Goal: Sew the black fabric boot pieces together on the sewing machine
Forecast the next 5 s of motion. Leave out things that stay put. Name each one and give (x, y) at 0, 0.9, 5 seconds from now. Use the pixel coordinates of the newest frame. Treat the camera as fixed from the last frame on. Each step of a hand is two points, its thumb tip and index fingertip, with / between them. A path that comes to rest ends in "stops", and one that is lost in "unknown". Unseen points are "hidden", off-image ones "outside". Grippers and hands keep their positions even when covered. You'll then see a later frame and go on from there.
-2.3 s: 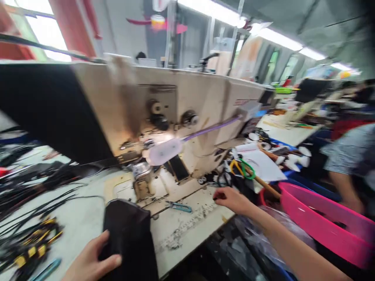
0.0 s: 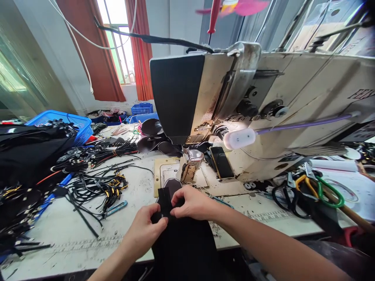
black boot piece: (183, 232) (195, 215) (193, 160)
left hand: (167, 218)/(167, 222) (184, 203)/(184, 204) (190, 152)/(189, 154)
right hand: (174, 215)/(172, 211) (226, 233)/(198, 199) (216, 160)/(201, 151)

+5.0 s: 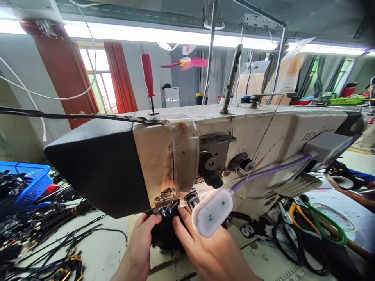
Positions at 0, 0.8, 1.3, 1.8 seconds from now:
left hand: (162, 214)/(163, 214) (164, 212)/(165, 214) (164, 213)/(163, 225) (161, 215)/(157, 231)
right hand: (193, 231)/(173, 216) (171, 239)/(167, 221) (174, 235)/(169, 220) (176, 239)/(169, 215)

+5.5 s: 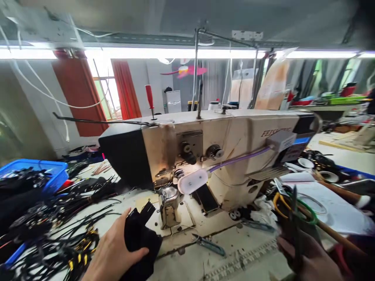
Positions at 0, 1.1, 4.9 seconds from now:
black boot piece: (142, 240) (143, 273) hidden
large black scissors: (295, 230) outside hidden
bundle of black boot pieces: hidden (123, 185) (141, 171)
left hand: (140, 242)/(129, 208) outside/(138, 265) (136, 164)/(139, 163)
right hand: (273, 233)/(279, 229) outside unknown

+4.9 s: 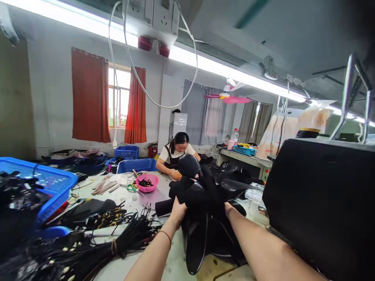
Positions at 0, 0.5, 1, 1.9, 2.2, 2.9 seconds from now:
bundle of black boot pieces: (202, 209) (154, 197) outside outside stops
left hand: (190, 196)/(190, 193) (135, 232)/(131, 206) unknown

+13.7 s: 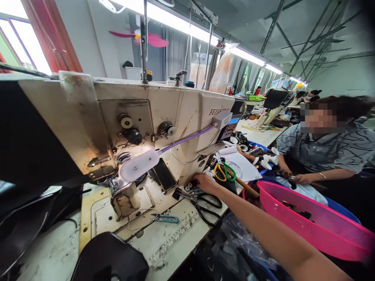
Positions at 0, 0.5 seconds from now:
small black fabric tab: (194, 182) (184, 188)
right hand: (191, 184)/(192, 181) (181, 193)/(182, 193)

